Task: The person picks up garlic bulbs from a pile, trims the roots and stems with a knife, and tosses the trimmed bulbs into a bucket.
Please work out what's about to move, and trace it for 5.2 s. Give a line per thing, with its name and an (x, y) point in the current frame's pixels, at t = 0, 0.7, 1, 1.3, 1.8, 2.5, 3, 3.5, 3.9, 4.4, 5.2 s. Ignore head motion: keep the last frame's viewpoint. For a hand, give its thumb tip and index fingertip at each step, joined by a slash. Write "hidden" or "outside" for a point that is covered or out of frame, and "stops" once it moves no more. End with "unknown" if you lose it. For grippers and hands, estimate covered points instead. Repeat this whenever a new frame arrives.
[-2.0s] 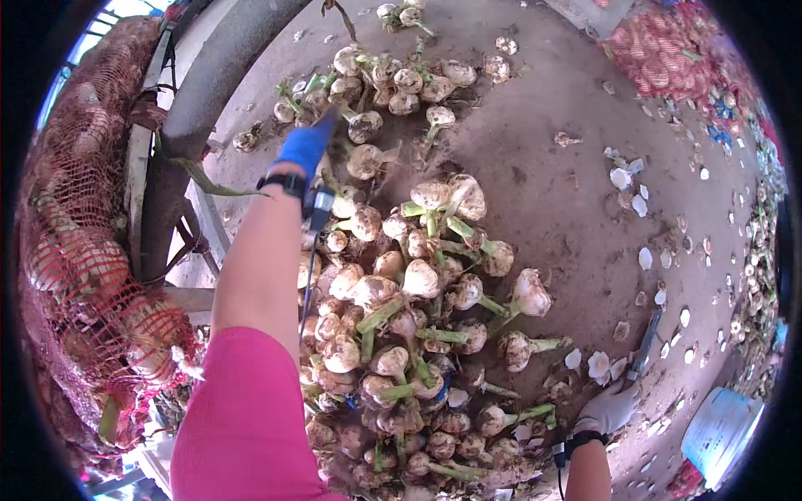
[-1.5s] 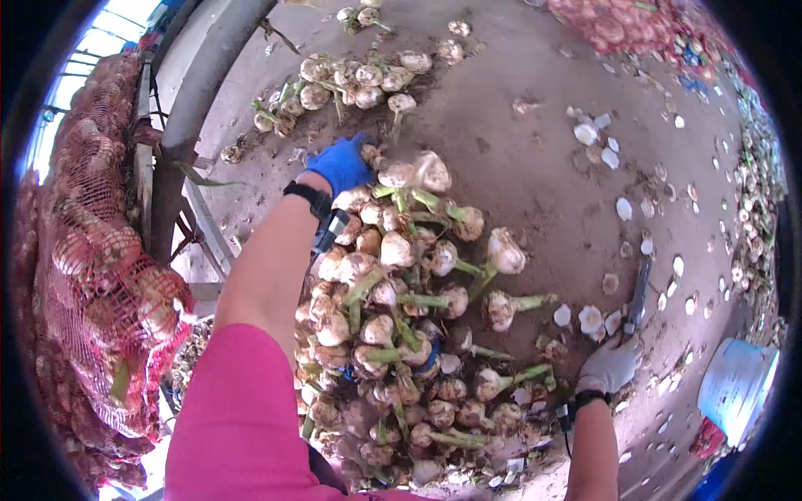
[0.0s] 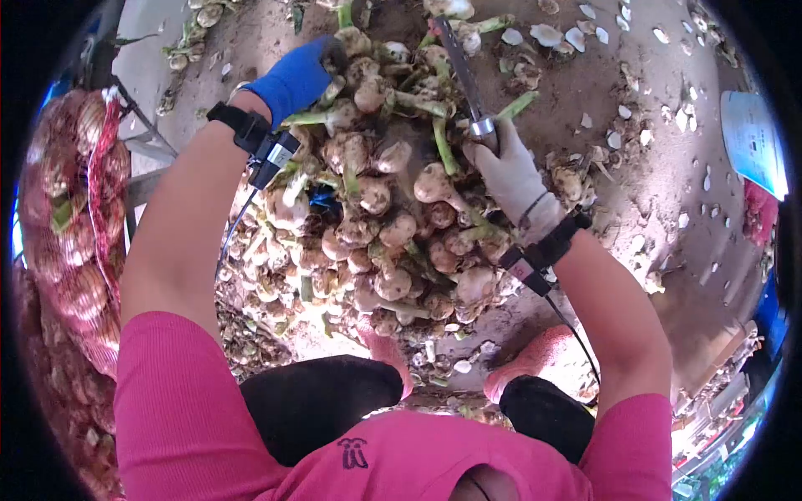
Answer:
knife with dark broad blade: (464, 78) hidden hidden hidden hidden (517, 332) (511, 305) (564, 267) (384, 357) (634, 244) (446, 330)
garlic bulb with green stem: (352, 44) hidden hidden hidden outside (404, 420) (418, 339) hidden hidden hidden hidden

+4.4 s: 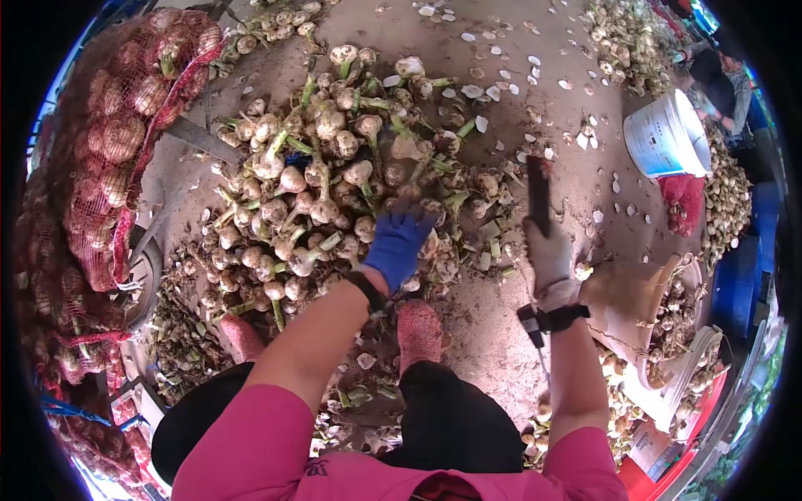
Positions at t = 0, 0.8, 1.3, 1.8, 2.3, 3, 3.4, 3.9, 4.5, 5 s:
knife with dark broad blade: (539, 195) (397, 237) (415, 223) (431, 211) (522, 187) (431, 227) (401, 221) (487, 198) (424, 212) (405, 207)
garlic bulb with green stem: hidden (371, 253) (381, 267) (385, 285) (506, 386) hidden hidden hidden hidden hidden
garlic bulb with green stem: hidden hidden hidden hidden hidden (367, 250) (372, 250) (378, 262) hidden hidden
left hand: (429, 256)/(435, 211) (389, 257)/(389, 242) (391, 266)/(391, 246) (400, 292)/(391, 260) (414, 314)/(406, 273) (374, 253)/(370, 232) (402, 269)/(395, 243) (395, 276)/(389, 256) (371, 258)/(351, 230) (377, 257)/(374, 231)
right hand: (528, 220)/(528, 220) (434, 252)/(435, 251) (444, 246)/(448, 244) (437, 247)/(431, 236) (508, 226)/(504, 222) (433, 261)/(433, 253) (427, 244)/(431, 232) (475, 225)/(480, 225) (420, 242)/(424, 241) (432, 241)/(436, 234)

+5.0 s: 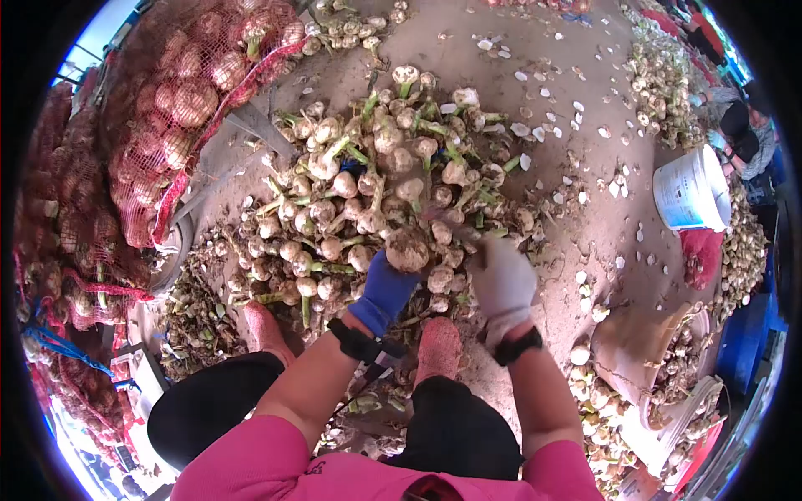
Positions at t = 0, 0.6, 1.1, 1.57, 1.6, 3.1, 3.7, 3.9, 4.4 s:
knife with dark broad blade: (454, 228) (390, 280) (485, 258) (558, 255) (554, 257) (383, 278) (609, 216) (554, 253) (520, 268)
garlic bulb with green stem: (407, 250) (408, 259) (428, 323) (490, 313) (494, 310) hidden hidden hidden hidden
garlic bulb with green stem: hidden hidden hidden (383, 226) (383, 226) (419, 259) hidden hidden hidden
garlic bulb with green stem: hidden hidden hidden hidden hidden hidden (506, 315) (478, 301) (438, 276)
left hand: (420, 269)/(420, 246) (426, 282)/(427, 269) (431, 316)/(439, 289) (394, 228)/(379, 199) (391, 220)/(374, 196) (411, 261)/(422, 256) (492, 328)/(511, 332) (474, 311)/(482, 308) (457, 308)/(458, 290)
right hand: (474, 262)/(478, 256) (440, 290)/(443, 283) (466, 288)/(456, 285) (533, 274)/(529, 273) (527, 277)/(524, 276) (439, 294)/(438, 281) (591, 255)/(585, 253) (545, 281)/(543, 279) (520, 289)/(521, 287)

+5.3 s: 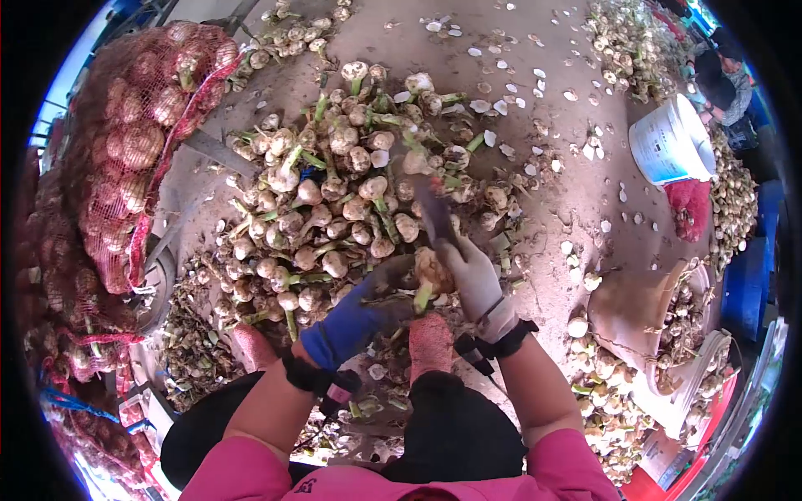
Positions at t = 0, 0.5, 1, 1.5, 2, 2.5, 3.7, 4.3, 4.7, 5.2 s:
knife with dark broad blade: (436, 215) (473, 216) (491, 223) (451, 230) (531, 198) (436, 218) (438, 255) (386, 255) (373, 287) (488, 181)
garlic bulb with green stem: (432, 268) (394, 255) (402, 264) (381, 247) hidden hidden hidden hidden hidden hidden
garlic bulb with green stem: hidden hidden hidden hidden hidden hidden (391, 262) (396, 279) (386, 266) hidden
left hand: (411, 305)/(422, 272) (417, 275)/(403, 241) (426, 291)/(400, 242) (408, 265)/(382, 227) (396, 198)/(379, 172) (430, 269)/(419, 241) (407, 273)/(406, 252) (416, 296)/(413, 268) (390, 280)/(391, 259) (312, 146)/(300, 129)
right hand: (440, 249)/(439, 243) (480, 247)/(483, 241) (489, 242)/(492, 239) (461, 249)/(457, 242) (519, 232)/(514, 229) (456, 243)/(458, 232) (453, 269)/(452, 262) (419, 264)/(420, 249) (429, 277)/(431, 266) (482, 226)/(479, 222)

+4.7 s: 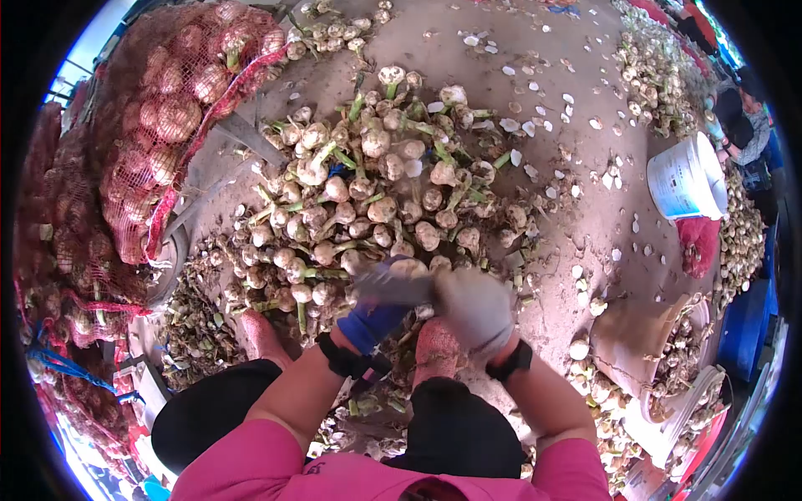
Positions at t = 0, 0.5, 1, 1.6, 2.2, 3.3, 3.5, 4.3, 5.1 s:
knife with dark broad blade: (395, 289) (515, 200) (432, 257) (408, 260) (492, 229) (484, 223) (491, 235) (363, 294) (424, 259)
garlic bulb with green stem: hidden hidden (404, 266) (422, 301) (402, 282) hidden hidden hidden hidden
garlic bulb with green stem: hidden hidden hidden hidden hidden hidden hidden (396, 265) (402, 281)
left hand: (410, 284)/(414, 264) (347, 144)/(337, 126) (414, 273)/(409, 262) (435, 320)/(440, 302) (408, 278)/(405, 253) (395, 276)/(381, 250) (409, 294)/(398, 262) (392, 267)/(396, 246) (419, 301)/(421, 287)
right hand: (450, 285)/(453, 275) (505, 242)/(502, 238) (442, 276)/(448, 269) (438, 278)/(438, 267) (482, 269)/(483, 261) (472, 259)/(472, 257) (483, 265)/(483, 260) (425, 290)/(424, 282) (454, 277)/(454, 268)

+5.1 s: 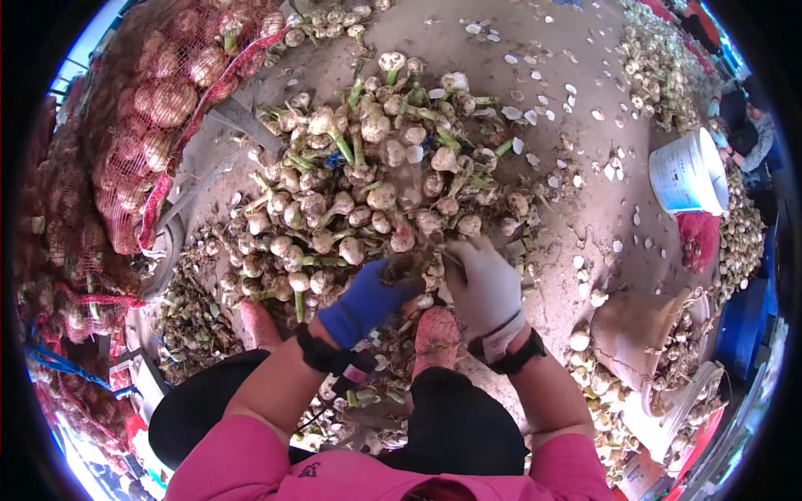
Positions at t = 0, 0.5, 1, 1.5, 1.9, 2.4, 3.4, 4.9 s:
knife with dark broad blade: (426, 245) (520, 207) (449, 229) (508, 209) (455, 235) (478, 248) (463, 217) (426, 223)
garlic bulb with green stem: hidden (424, 221) (416, 254) (410, 258) (442, 277) (424, 299) hidden hidden
left hand: (421, 289)/(422, 275) (401, 245)/(419, 231) (433, 276)/(423, 235) (433, 278)/(423, 244) (450, 294)/(444, 258) (430, 303)/(433, 275) (357, 175)/(373, 156) (414, 265)/(410, 245)
right hand: (457, 265)/(457, 255) (511, 243)/(512, 242) (462, 252)/(468, 245) (491, 238)/(498, 236) (462, 261)/(465, 248) (485, 268)/(489, 262) (458, 246)/(453, 242) (458, 248)/(460, 237)

